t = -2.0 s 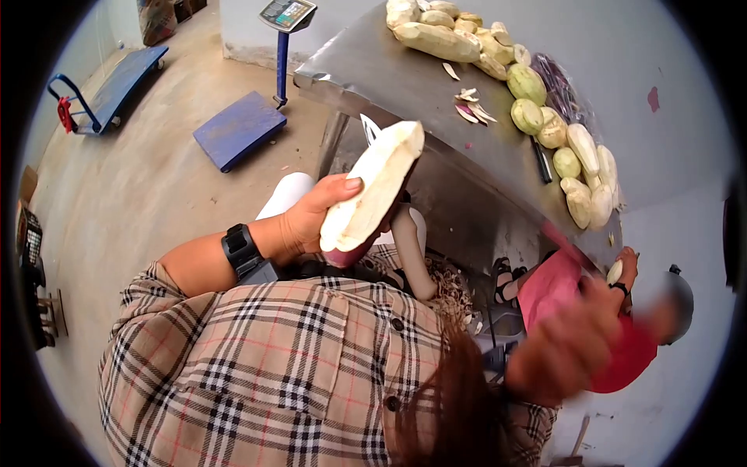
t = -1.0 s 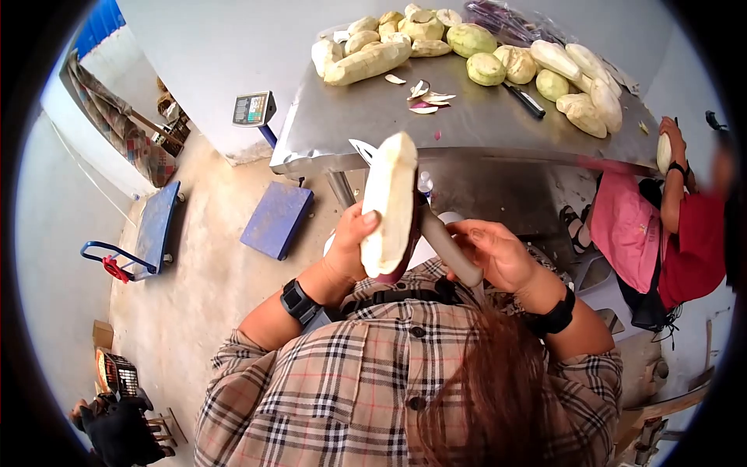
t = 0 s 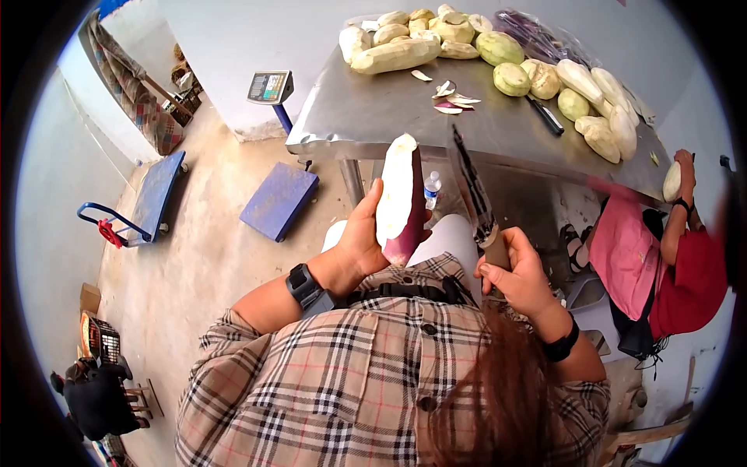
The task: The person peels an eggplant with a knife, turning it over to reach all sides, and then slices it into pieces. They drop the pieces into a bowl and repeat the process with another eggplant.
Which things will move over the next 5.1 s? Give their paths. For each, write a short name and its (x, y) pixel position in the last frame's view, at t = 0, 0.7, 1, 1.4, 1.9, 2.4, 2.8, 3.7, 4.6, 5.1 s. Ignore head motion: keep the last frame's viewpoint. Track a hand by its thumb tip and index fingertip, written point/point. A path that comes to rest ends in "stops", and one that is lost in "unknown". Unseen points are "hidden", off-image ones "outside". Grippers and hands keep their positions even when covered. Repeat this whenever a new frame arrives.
partly peeled purple eggplant: (400, 200) (397, 193) (398, 194) (398, 199) (399, 199) (401, 200) (401, 205) (404, 207) (406, 217) (398, 209)
knife with a gray-brown handle: (480, 210) (395, 245) (401, 240) (417, 224) (395, 241) (390, 241) (399, 232) (405, 232) (420, 203) (432, 187)
left hand: (376, 180)/(417, 188) (371, 174)/(414, 186) (369, 176)/(413, 189) (372, 178)/(421, 193) (373, 180)/(416, 194) (375, 181)/(420, 195) (378, 185)/(424, 196) (381, 186)/(418, 202) (392, 196)/(426, 213) (379, 181)/(417, 200)
right hand: (484, 264)/(489, 242) (438, 273)/(450, 248) (439, 267)/(456, 249) (449, 254)/(468, 239) (433, 270)/(451, 249) (433, 268)/(452, 249) (442, 257)/(460, 237) (449, 259)/(468, 240) (456, 233)/(478, 221) (459, 210)/(480, 200)

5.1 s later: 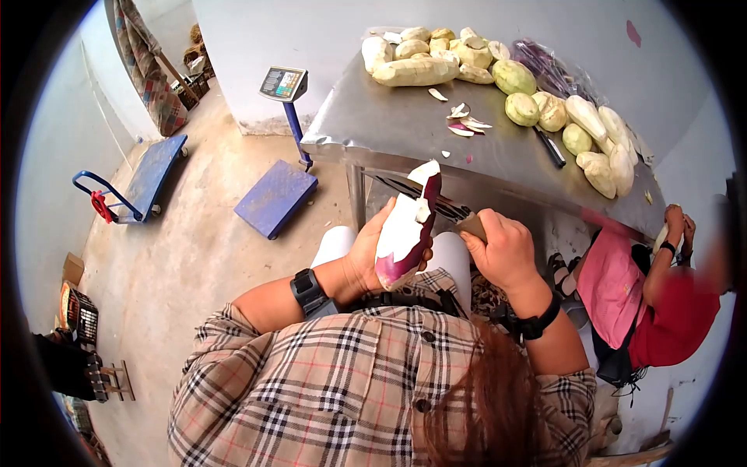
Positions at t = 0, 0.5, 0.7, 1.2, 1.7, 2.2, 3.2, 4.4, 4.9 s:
partly peeled purple eggplant: (407, 226) (424, 184) (423, 189) (412, 176) (400, 168) (399, 163) (390, 164) (401, 182) (401, 187)
knife with a gray-brown handle: (442, 209) (486, 156) (498, 153) (458, 156) (454, 181) (391, 223) (388, 233) (393, 225) (410, 216)
left hand: (391, 197)/(427, 219) (404, 161)/(438, 177) (405, 164)/(436, 173) (396, 152)/(425, 159) (380, 147)/(410, 152) (371, 148)/(409, 159) (360, 147)/(401, 153) (376, 158)/(411, 166) (380, 161)/(412, 168)
right hand: (465, 233)/(486, 226) (493, 171)/(507, 177) (503, 165)/(515, 173) (487, 179)/(485, 194) (473, 202)/(475, 198) (432, 259)/(443, 233) (433, 265)/(444, 238) (441, 259)/(452, 230) (454, 253)/(467, 227)

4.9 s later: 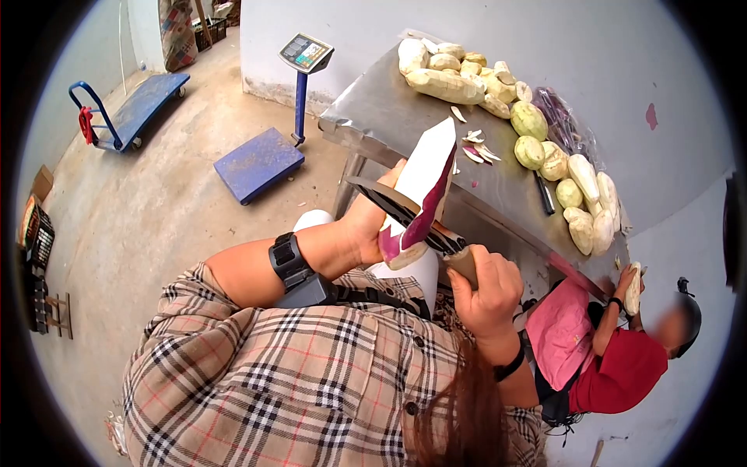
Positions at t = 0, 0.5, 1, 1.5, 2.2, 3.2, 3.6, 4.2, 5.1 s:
partly peeled purple eggplant: (419, 193) (421, 203) (421, 208) (423, 209) (422, 210) (418, 219) (412, 228) (413, 229) (420, 228)
knife with a gray-brown handle: (420, 223) (425, 218) (421, 221) (404, 222) (410, 219) (428, 213) (428, 219) (435, 224) (447, 233)
left hand: (406, 161)/(435, 177) (409, 171)/(440, 188) (418, 180)/(441, 190) (411, 180)/(437, 197) (408, 181)/(439, 200) (412, 198)/(435, 211) (407, 203)/(431, 219) stops
right hand: (452, 269)/(474, 248) (453, 262)/(475, 241) (447, 271)/(467, 248) (435, 272)/(453, 246) (439, 267)/(458, 245) (451, 260)/(470, 242) (447, 262)/(462, 246) unknown

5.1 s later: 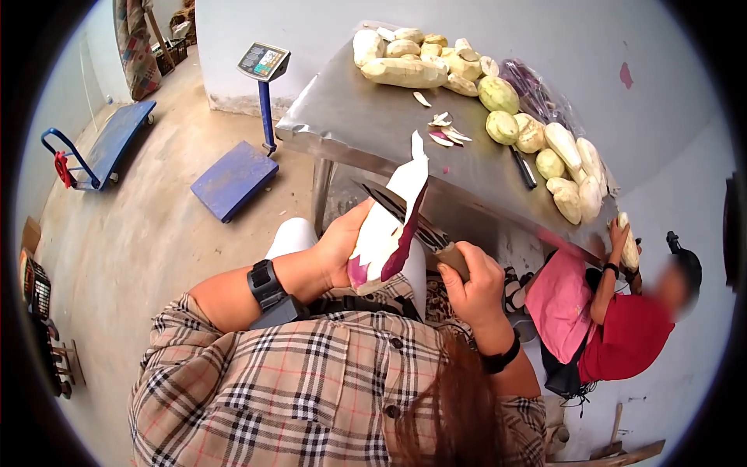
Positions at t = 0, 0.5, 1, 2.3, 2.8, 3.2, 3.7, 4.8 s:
partly peeled purple eggplant: (389, 226) (387, 235) (390, 198) (388, 192) (389, 185) (379, 181) (382, 204) (396, 244)
knife with a gray-brown handle: (418, 228) (411, 224) (413, 168) (396, 150) (446, 130) (399, 171) (433, 162) (407, 158)
left hand: (377, 200)/(403, 217) (382, 209)/(411, 235) (390, 168)/(416, 187) (385, 161)/(412, 173) (379, 160)/(412, 171) (364, 155)/(397, 164) (369, 181)/(399, 191) (388, 219)/(412, 228)
right hand: (441, 265)/(457, 247) (434, 263)/(452, 245) (443, 204)/(459, 190) (431, 181)/(441, 167) (462, 161)/(471, 159) (431, 205)/(441, 182) (434, 175)/(439, 170) (428, 181)/(420, 197)

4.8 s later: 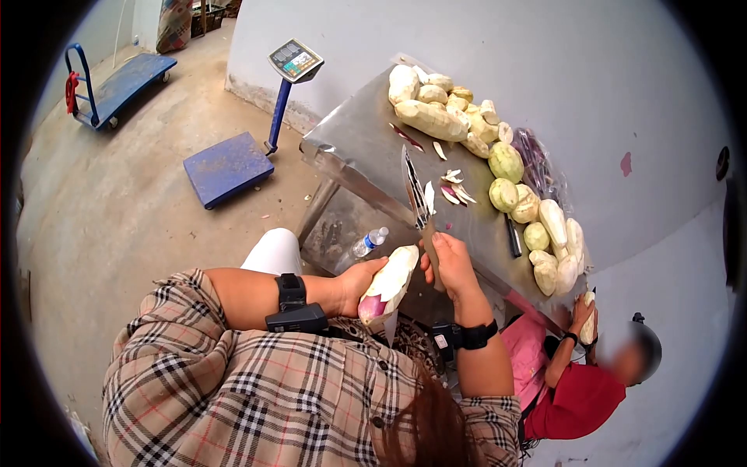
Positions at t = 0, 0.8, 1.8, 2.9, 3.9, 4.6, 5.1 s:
partly peeled purple eggplant: (388, 285) (388, 284) (387, 278) (380, 280) (381, 281) (381, 265) (384, 266)
knife with a gray-brown handle: (420, 208) (426, 206) (429, 189) (406, 227) (417, 236) (455, 264) (478, 278)
left hand: (385, 260)/(406, 273) (386, 258)/(407, 272) (384, 252)/(406, 265) (377, 257)/(395, 271) (377, 256)/(397, 271) (376, 237)/(401, 259) (380, 239)/(402, 263)
right hand: (434, 235)/(422, 247) (440, 221)/(427, 237) (432, 231)/(441, 225) (409, 265)/(415, 260) (406, 270)/(409, 268) (439, 291)/(441, 292) (457, 301)/(461, 295)

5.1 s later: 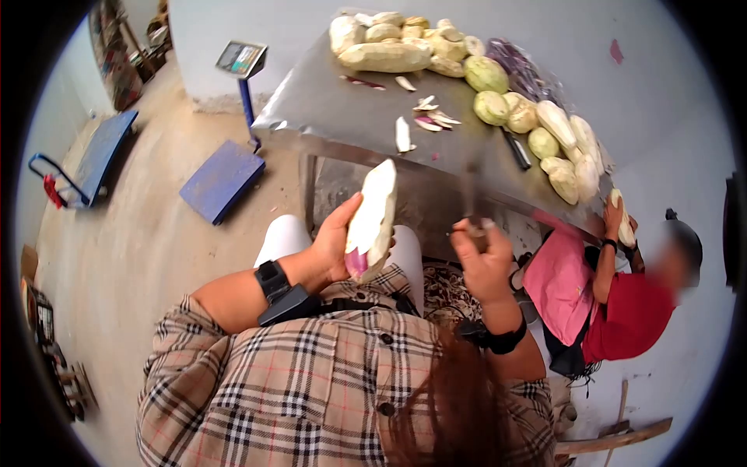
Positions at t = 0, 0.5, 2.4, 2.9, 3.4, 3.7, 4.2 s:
partly peeled purple eggplant: (371, 221) (365, 211) hidden hidden (343, 203) stops
knife with a gray-brown handle: (473, 204) (390, 193) hidden hidden (440, 242) (385, 250) (386, 219)
left hand: (357, 194)/(390, 212) (347, 183)/(392, 194) unknown
right hand: (455, 237)/(460, 229) (407, 246)/(417, 237) unknown

